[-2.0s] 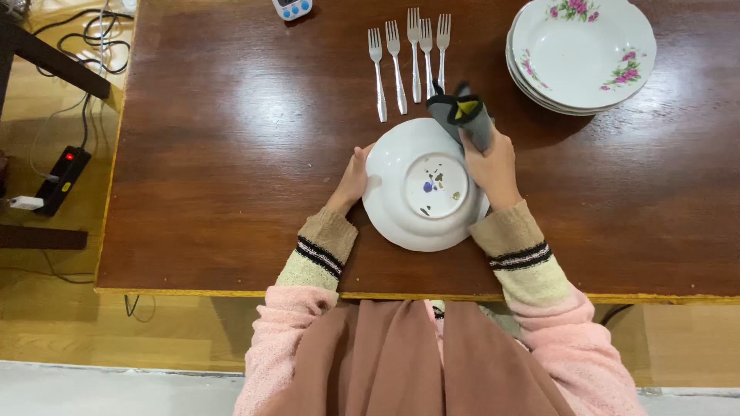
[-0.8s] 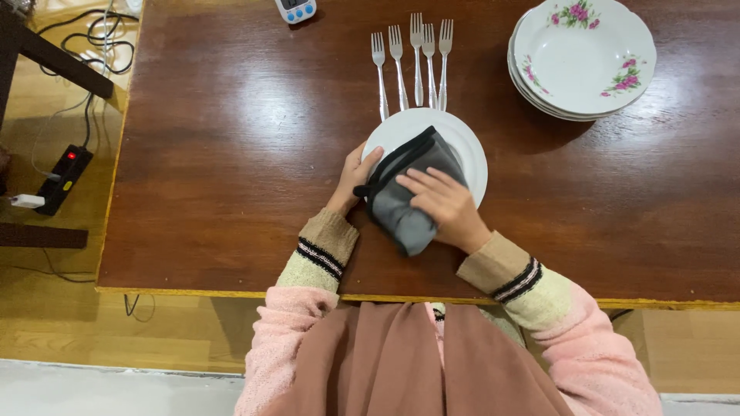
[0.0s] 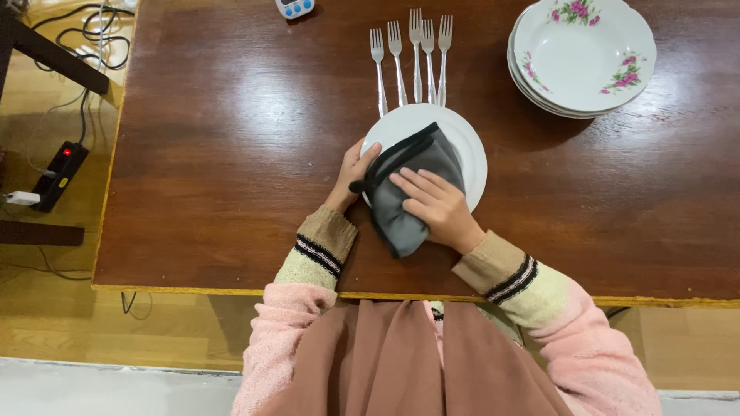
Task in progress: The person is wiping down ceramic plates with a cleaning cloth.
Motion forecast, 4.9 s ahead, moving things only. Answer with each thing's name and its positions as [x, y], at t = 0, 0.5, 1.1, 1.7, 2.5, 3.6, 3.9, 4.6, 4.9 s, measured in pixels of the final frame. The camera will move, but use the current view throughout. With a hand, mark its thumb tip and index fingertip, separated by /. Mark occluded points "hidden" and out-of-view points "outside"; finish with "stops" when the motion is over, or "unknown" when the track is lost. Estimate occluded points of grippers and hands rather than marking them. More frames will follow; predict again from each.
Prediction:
grey and yellow cleaning cloth: [407, 185] [395, 198] [433, 153] [493, 135] [375, 154] [442, 153] [419, 176] [406, 183] [429, 163]
left hand: [378, 140]/[384, 143] [380, 142]/[385, 144] [369, 137]/[388, 136] [366, 134]/[386, 139] [354, 173]/[364, 139] [371, 140]/[387, 136] stops
right hand: [399, 203]/[402, 205] [388, 219]/[391, 216] [435, 166]/[427, 158] [482, 150]/[498, 137] [391, 182]/[368, 153] [451, 166]/[444, 149] [426, 195]/[420, 178] [411, 199]/[407, 187] [432, 178]/[434, 167]

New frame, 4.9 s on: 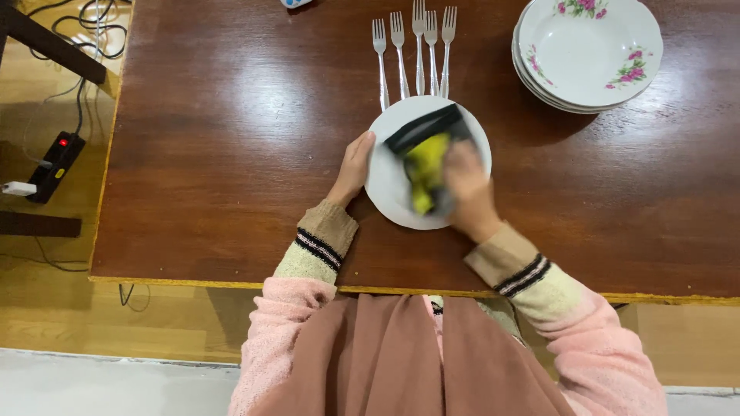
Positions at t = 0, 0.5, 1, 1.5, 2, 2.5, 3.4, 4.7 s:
grey and yellow cleaning cloth: [430, 156] [391, 125] [382, 142] [387, 140] [421, 183] [425, 168] [398, 166] [438, 151]
white plate with black motifs: [428, 162] [431, 159] [435, 158] [436, 162] [435, 159] [431, 161] [454, 135] [340, 153]
left hand: [370, 132]/[386, 130] [361, 139]/[371, 134] [360, 136]/[376, 131] [361, 139]/[377, 134] [369, 132]/[386, 133] [370, 133]/[387, 136] [376, 129]/[391, 135] [286, 159]/[294, 179]
right hand: [433, 170]/[435, 159] [406, 158]/[395, 127] [407, 176]/[392, 138] [401, 155]/[392, 146] [449, 180]/[434, 177] [430, 181]/[431, 169] [396, 181]/[395, 168] [412, 144]/[422, 138]

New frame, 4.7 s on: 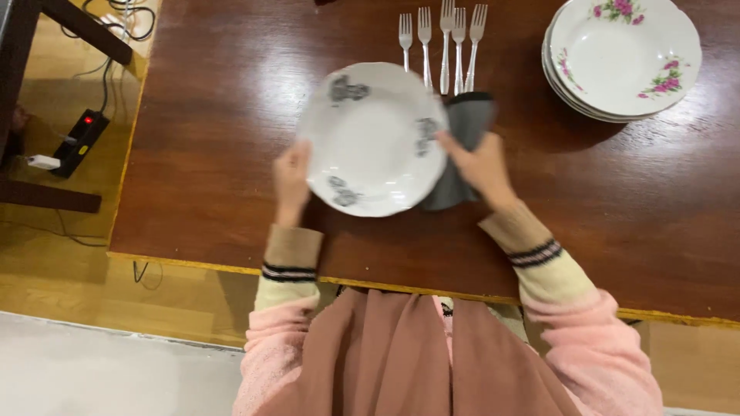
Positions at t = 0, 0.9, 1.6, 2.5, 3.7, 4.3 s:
grey and yellow cleaning cloth: [462, 148] [362, 143] [551, 79] [510, 163] [468, 144] [473, 141]
white plate with black motifs: [373, 140] [238, 156] stops
white plate with pink flowers: [624, 53] [624, 53] [527, 29] [480, 98] [479, 175] [471, 184]
left hand: [307, 147]/[313, 167] [135, 176]/[137, 181] [477, 49]/[450, 28] [400, 96]/[423, 96] [424, 145]/[440, 134] [409, 143]/[425, 134]
right hand: [436, 139]/[446, 134] [344, 132]/[361, 128] [563, 59]/[591, 41] [510, 140]/[537, 128] [458, 175]/[434, 139] [461, 180]/[436, 137]

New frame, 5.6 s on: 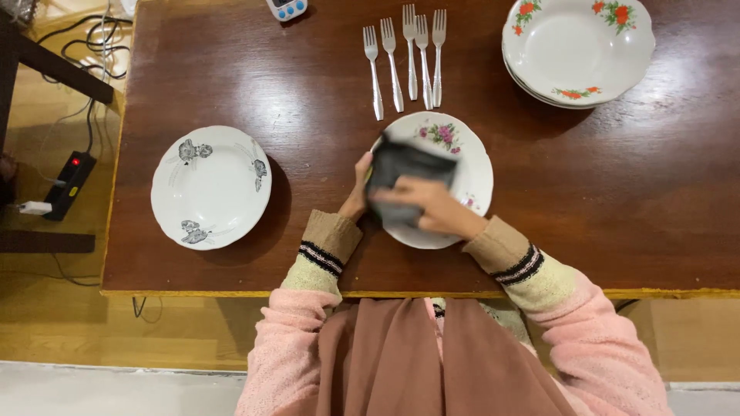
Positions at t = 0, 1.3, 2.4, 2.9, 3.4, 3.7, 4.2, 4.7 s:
grey and yellow cleaning cloth: [408, 180] [456, 129] [449, 123] [446, 133] [426, 153] [452, 131] [455, 127] [440, 138]
left hand: [377, 144]/[404, 139] [370, 157]/[398, 136] [388, 167]/[400, 155] [383, 164]/[400, 150] [379, 168]/[397, 151] [379, 165]/[399, 151] [386, 175]/[404, 152] [382, 166]/[390, 137]
right hand: [424, 208]/[382, 192] [452, 167]/[423, 132] [447, 139]/[427, 111] [444, 163]/[422, 124] [420, 169]/[400, 157] [434, 158]/[425, 139] [444, 149]/[431, 139] [442, 176]/[419, 150]

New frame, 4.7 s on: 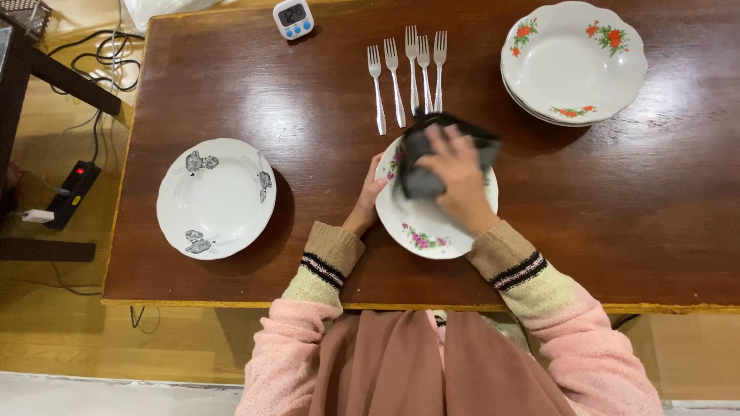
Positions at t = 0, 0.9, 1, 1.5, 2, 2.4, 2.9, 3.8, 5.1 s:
grey and yellow cleaning cloth: [442, 153] [445, 149] [439, 157] [441, 154] [441, 161] [425, 176] [442, 161] [414, 194] [450, 148]
left hand: [385, 179]/[393, 150] [384, 182]/[390, 151] [379, 177]/[396, 162] [380, 170]/[399, 156] [378, 167]/[397, 154] [379, 169]/[395, 155] [378, 170]/[394, 155] [378, 169]/[392, 150] [372, 158]/[406, 174]
right hand: [443, 189]/[421, 163] [460, 178]/[445, 144] [453, 179]/[438, 150] [429, 172]/[427, 160] [445, 188]/[437, 164] [430, 197]/[423, 185] [438, 180]/[429, 170] [418, 211]/[410, 198] [454, 175]/[440, 158]

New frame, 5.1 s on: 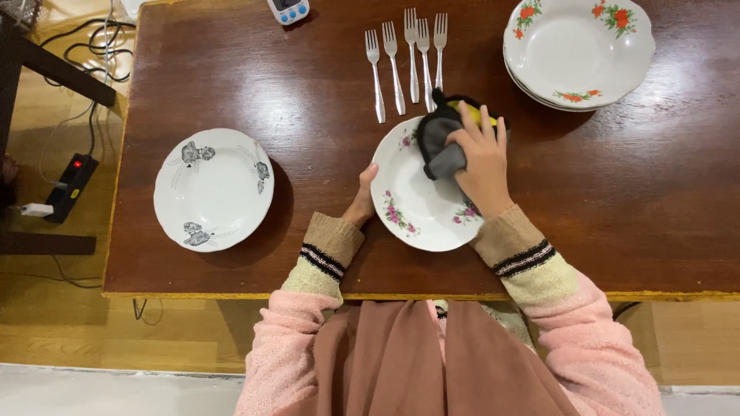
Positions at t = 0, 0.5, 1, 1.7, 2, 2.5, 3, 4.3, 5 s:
grey and yellow cleaning cloth: [451, 136] [447, 138] [416, 164] [417, 169] [454, 132] [405, 173] [422, 153] [441, 148] [403, 185]
left hand: [371, 148]/[406, 164] [379, 170]/[397, 138] [385, 174]/[402, 159] [377, 163]/[397, 153] [388, 174]/[397, 145] [375, 162]/[398, 162] [373, 158]/[400, 169] [367, 166]/[391, 143] [365, 162]/[394, 155]
right hand: [455, 164]/[441, 147] [465, 167]/[451, 144] [424, 192]/[419, 172] [429, 188]/[411, 169] [467, 163]/[453, 140] [416, 197]/[403, 179] [445, 187]/[424, 163] [467, 175]/[447, 149] [426, 211]/[402, 189]

